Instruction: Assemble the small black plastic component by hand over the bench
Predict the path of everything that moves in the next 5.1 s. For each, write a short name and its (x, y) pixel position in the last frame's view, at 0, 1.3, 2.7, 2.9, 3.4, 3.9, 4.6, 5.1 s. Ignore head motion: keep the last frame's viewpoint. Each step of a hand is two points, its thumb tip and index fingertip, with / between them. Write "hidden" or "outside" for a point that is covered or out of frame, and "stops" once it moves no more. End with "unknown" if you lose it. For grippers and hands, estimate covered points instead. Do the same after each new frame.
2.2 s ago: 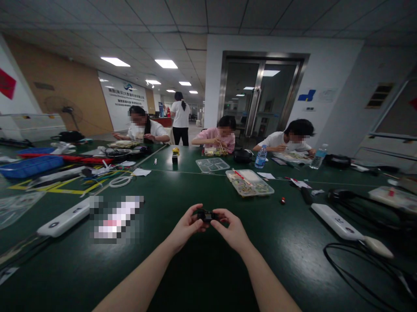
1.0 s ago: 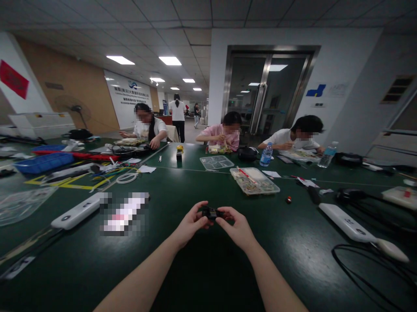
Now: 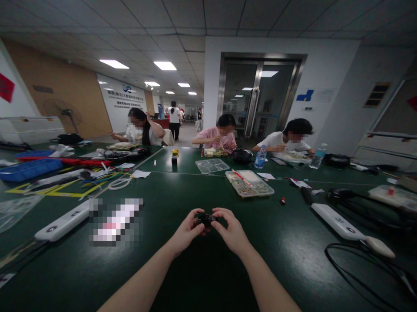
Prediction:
right hand: (214, 223)/(212, 218) (221, 220)/(219, 213) (209, 227)/(207, 219) (212, 220)/(209, 214) (211, 224)/(210, 215) stops

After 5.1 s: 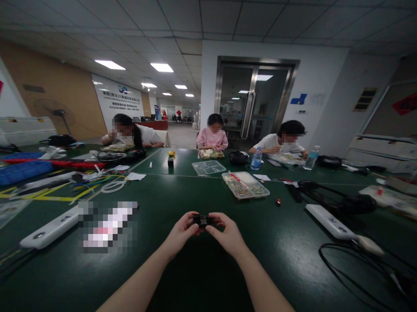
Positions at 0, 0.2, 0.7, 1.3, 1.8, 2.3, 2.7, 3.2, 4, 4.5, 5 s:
small dark plastic clip: hidden hidden hidden hidden (211, 219) (222, 211) (227, 208) (211, 220) hidden hidden hidden
right hand: (208, 228)/(208, 216) (208, 228)/(209, 214) (209, 227)/(209, 216) (206, 232)/(204, 225) (212, 223)/(210, 218) (223, 214)/(221, 208) (228, 211)/(227, 202) (211, 225)/(210, 217) (208, 232)/(206, 217) (210, 227)/(207, 219) (209, 229)/(206, 220)

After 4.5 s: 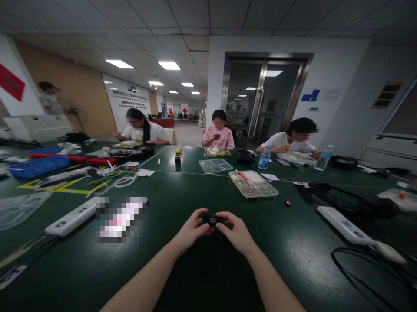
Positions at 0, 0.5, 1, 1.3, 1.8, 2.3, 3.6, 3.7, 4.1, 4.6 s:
small dark plastic clip: hidden hidden hidden hidden hidden hidden (236, 209) (234, 209) (220, 218) (213, 222)
right hand: (218, 225)/(215, 216) (217, 226)/(214, 217) (217, 227)/(214, 218) (216, 227)/(214, 218) (217, 227)/(214, 218) (214, 230)/(212, 223) (234, 211)/(233, 204) (234, 213)/(233, 204) (221, 222)/(220, 214) (216, 230)/(212, 222)

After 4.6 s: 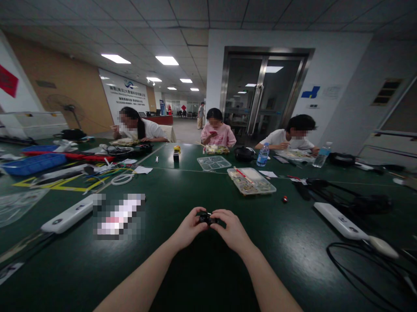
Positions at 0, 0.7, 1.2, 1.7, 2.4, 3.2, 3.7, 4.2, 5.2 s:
small dark plastic clip: (210, 218) hidden hidden hidden hidden hidden hidden hidden (231, 205)
right hand: (213, 226)/(209, 219) (215, 224)/(211, 211) (211, 229)/(208, 216) (214, 222)/(211, 213) (213, 222)/(211, 213) (213, 224)/(211, 214) (212, 225)/(210, 215) (211, 226)/(208, 220) (230, 208)/(231, 203)

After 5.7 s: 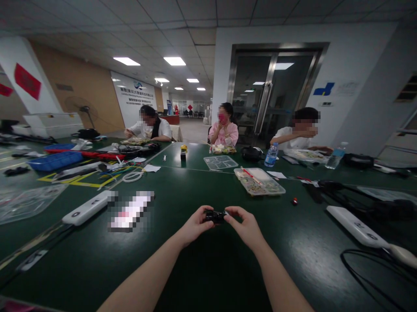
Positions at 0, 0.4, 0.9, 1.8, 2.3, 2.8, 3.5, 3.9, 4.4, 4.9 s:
right hand: (226, 216)/(225, 210) (218, 225)/(215, 220) (221, 225)/(216, 213) (223, 222)/(220, 211) (222, 222)/(220, 211) (222, 223)/(220, 211) (223, 223)/(221, 211) (223, 222)/(221, 211) (224, 222)/(220, 211) (221, 223)/(219, 215)

